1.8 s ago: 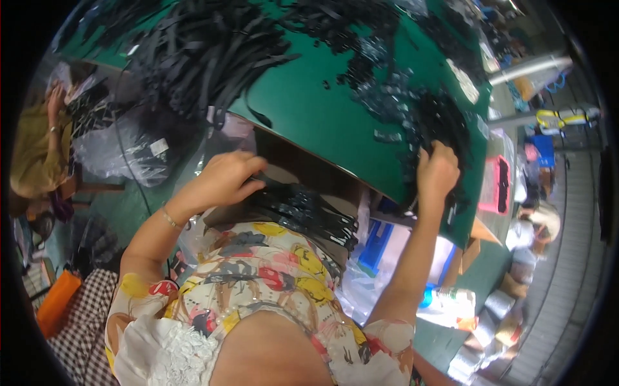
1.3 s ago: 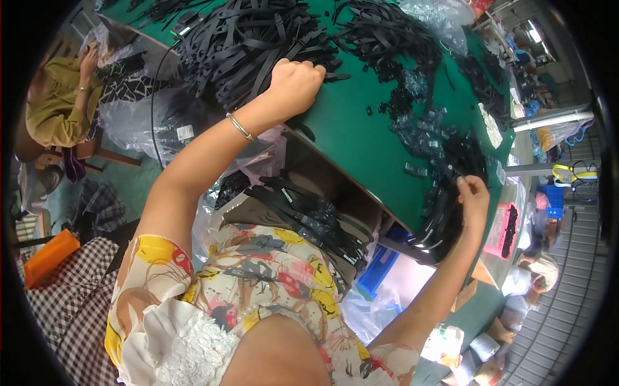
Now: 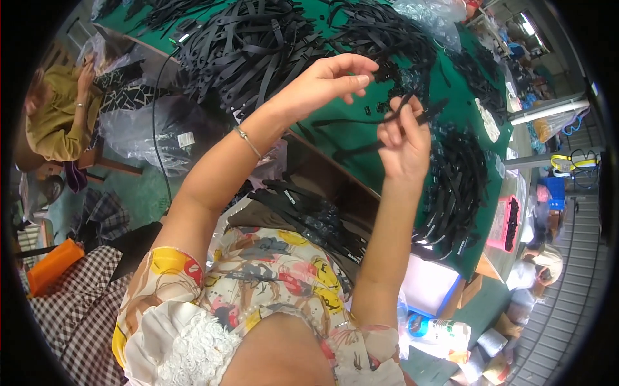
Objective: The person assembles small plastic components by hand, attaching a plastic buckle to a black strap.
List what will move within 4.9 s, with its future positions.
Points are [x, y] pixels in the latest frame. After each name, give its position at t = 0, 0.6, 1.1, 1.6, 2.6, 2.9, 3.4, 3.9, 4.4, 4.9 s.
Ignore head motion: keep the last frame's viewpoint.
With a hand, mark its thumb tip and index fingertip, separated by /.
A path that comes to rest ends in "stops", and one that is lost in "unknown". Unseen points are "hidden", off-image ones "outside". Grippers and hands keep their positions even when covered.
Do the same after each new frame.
black strap with white lettering: [387, 141] [376, 212] [350, 243] [382, 254] [382, 248] [392, 242] [391, 232] [386, 236] [390, 239] [377, 244]
plain black strap: [363, 121] [367, 197] [340, 238] [355, 235] [392, 225] [399, 229] [362, 231] [354, 230] [359, 226] [344, 225]
small translucent plastic buckle: [417, 168] [417, 168] [417, 168] [417, 168] [417, 168] [403, 180] [372, 205] [359, 216] [351, 220] [337, 228]
left hand: [370, 82]/[380, 72] [374, 182]/[364, 190] [360, 213]/[346, 222] [350, 214]/[341, 233] [407, 182]/[402, 176] [412, 172]/[413, 163] [368, 198]/[365, 214] [352, 206]/[352, 221] [346, 219]/[348, 218] [346, 215]/[341, 220]
right hand: [406, 107]/[407, 97] [363, 203]/[372, 189] [342, 222]/[355, 211] [365, 240]/[355, 234] [403, 226]/[396, 217] [410, 221]/[405, 212] [374, 217]/[373, 206] [364, 223]/[362, 212] [381, 227]/[364, 228] [342, 232]/[348, 219]

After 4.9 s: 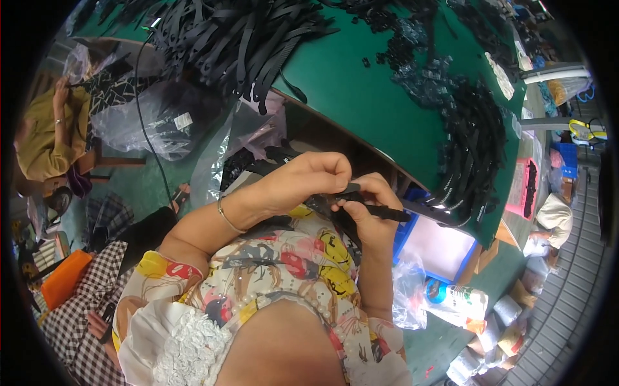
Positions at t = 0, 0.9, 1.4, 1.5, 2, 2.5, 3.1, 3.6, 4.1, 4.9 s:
black strap with white lettering: [387, 213] [381, 210] [389, 214] [389, 215] [387, 216] [368, 191] [361, 191] [355, 195] [354, 198] [338, 197]
plain black strap: [346, 193] [335, 200] [346, 207] [347, 208] [364, 194] [338, 170] [326, 193] hidden hidden hidden
small translucent plastic buckle: [339, 197] hidden hidden hidden [347, 190] [353, 151] [354, 176] [349, 181] [353, 186] [342, 194]
left hand: [347, 182]/[342, 188] [347, 214]/[332, 202] [331, 196]/[329, 210] [333, 193]/[330, 210] [341, 183]/[341, 193] [345, 172]/[349, 166] [346, 167]/[335, 191] [340, 170]/[328, 194] [346, 187]/[339, 189] [337, 182]/[329, 189]
right hand: [345, 201]/[351, 185] [352, 197]/[350, 208] [369, 208]/[356, 224] [369, 208]/[357, 221] [349, 201]/[364, 183] [362, 178]/[364, 166] [367, 181]/[357, 181] [359, 185]/[350, 184] [361, 192]/[362, 190] [343, 202]/[349, 183]

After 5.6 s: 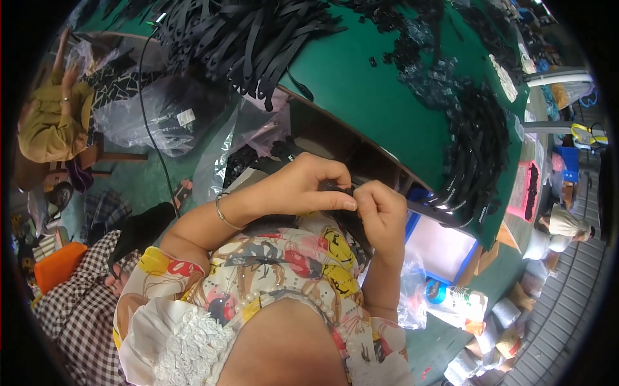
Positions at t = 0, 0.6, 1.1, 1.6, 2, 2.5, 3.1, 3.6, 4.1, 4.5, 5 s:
black strap with white lettering: [350, 198] [362, 213] [377, 199] [363, 220] [369, 213] hidden hidden hidden hidden hidden hidden
plain black strap: hidden hidden [326, 204] [302, 188] [303, 182] hidden hidden hidden hidden hidden hidden
small translucent plastic buckle: hidden hidden [358, 196] [336, 202] [336, 194] hidden hidden hidden hidden hidden hidden
black strap with white lettering: hidden hidden hidden hidden hidden [504, 149] [483, 140] [361, 114] [411, 144] [399, 200] [400, 194]
plain black strap: hidden hidden hidden hidden hidden hidden hidden [362, 87] [385, 140] [392, 206] [393, 199]
left hand: [351, 205]/[342, 192] [348, 194]/[343, 215] [354, 191]/[352, 202] [287, 182]/[294, 168] [314, 147]/[318, 132] [291, 30]/[289, 19] outside [356, 74]/[359, 63] [370, 128]/[371, 113] [401, 95]/[403, 80] [405, 85]/[406, 79]
right hand: [357, 191]/[358, 199] [381, 211]/[372, 229] [358, 207]/[372, 187] [371, 222]/[376, 209] [466, 140]/[472, 132] [536, 135]/[533, 129] [519, 139]/[511, 130] [407, 77]/[376, 60] [476, 127]/[465, 99] [461, 162]/[446, 140] [441, 158]/[425, 144]

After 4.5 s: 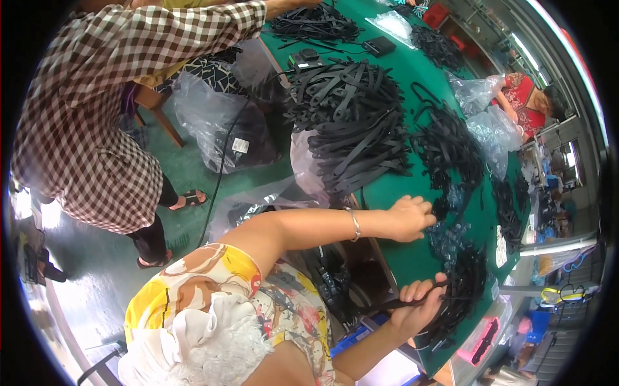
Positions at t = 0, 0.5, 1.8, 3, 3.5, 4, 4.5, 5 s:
black strap with white lettering: [392, 305] [392, 302] [403, 297] [400, 299] [365, 282] [391, 298] [386, 312] [384, 331]
plain black strap: [385, 307] [385, 304] [380, 289] [373, 288] [372, 271] [372, 280] [368, 284] [368, 307]
small translucent plastic buckle: hidden hidden [389, 275] [375, 277] [372, 269] [373, 277] [351, 287] [353, 295]
left hand: [421, 236]/[428, 226] [426, 230]/[429, 226] [390, 265]/[382, 277] [375, 266]/[367, 279] [369, 266]/[360, 264] [367, 268]/[372, 265] [374, 278]/[369, 285] [366, 301]/[358, 300]
right hand: [445, 291]/[441, 275] [431, 287]/[425, 275] [392, 284]/[388, 278] [383, 280]/[385, 273] [374, 274]/[378, 276] [391, 288]/[375, 287] [358, 291]/[369, 284] [357, 303]/[371, 300]

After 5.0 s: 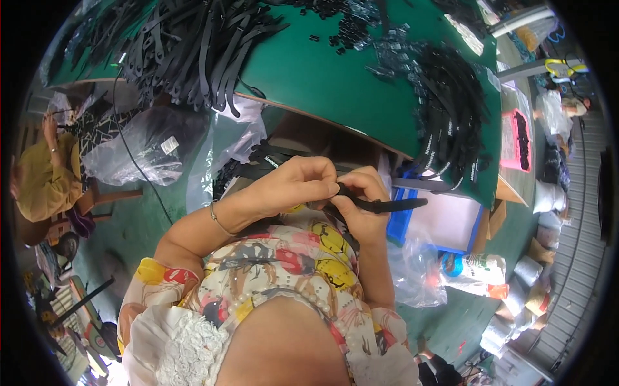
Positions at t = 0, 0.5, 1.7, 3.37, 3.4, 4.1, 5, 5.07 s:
black strap with white lettering: [385, 206] [356, 203] hidden [372, 182] [373, 179] [348, 171] [336, 170] [336, 171]
plain black strap: [345, 193] [334, 192] hidden [308, 154] [308, 152] [309, 181] hidden hidden
small translucent plastic buckle: [318, 193] [329, 196] hidden [307, 125] [320, 124] [338, 159] [330, 166] [330, 167]
left hand: [335, 190]/[326, 194] [321, 181]/[318, 169] [290, 189]/[321, 192] [304, 123]/[319, 130] [307, 130]/[321, 135] [326, 151]/[328, 162] [322, 169]/[321, 168] [323, 172]/[322, 170]
right hand: [331, 197]/[342, 182] [348, 186]/[349, 181] [323, 216]/[323, 225] [360, 161]/[361, 144] [359, 160]/[359, 144] [355, 166]/[344, 161] [336, 174]/[341, 168] [335, 176]/[338, 173]

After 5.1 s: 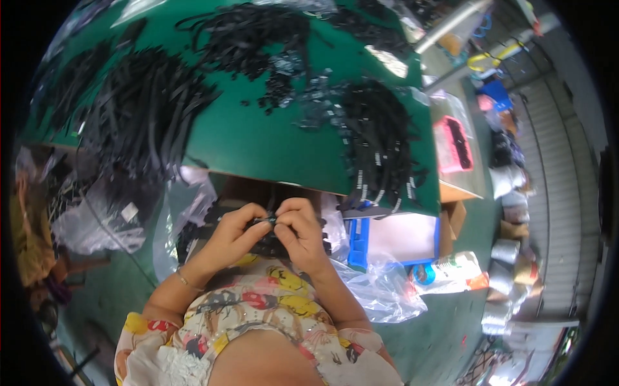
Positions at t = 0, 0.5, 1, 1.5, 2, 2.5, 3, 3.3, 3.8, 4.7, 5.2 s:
black strap with white lettering: [278, 223] [276, 229] [260, 227] [258, 225] [270, 243] [273, 258] [290, 232] [307, 231] [313, 251] [276, 255] [276, 255]
plain black strap: hidden hidden hidden hidden hidden hidden [253, 249] [263, 243] [247, 241] [204, 240] [204, 240]
small translucent plastic buckle: [272, 221] [266, 231] [261, 226] hidden hidden hidden [278, 232] [291, 230] [279, 245] [239, 246] [239, 246]
black strap with white lettering: hidden hidden hidden hidden hidden hidden hidden hidden hidden [423, 147] [279, 158]
left hand: [266, 226]/[266, 225] [262, 221]/[268, 219] [256, 218]/[258, 225] [257, 222]/[261, 229] [277, 247]/[270, 241] [267, 246]/[264, 258] [276, 225]/[284, 237] [279, 230]/[282, 237] [233, 246]/[238, 231] [192, 111]/[184, 104] [185, 115]/[184, 106]
right hand: [277, 227]/[280, 225] [271, 237]/[276, 221] [267, 230]/[268, 215] [260, 232]/[262, 214] [280, 233]/[285, 243] [291, 249]/[303, 264] [282, 239]/[290, 218] [288, 237]/[295, 223] [312, 254]/[315, 239] [424, 161]/[425, 141] [277, 147]/[268, 144]

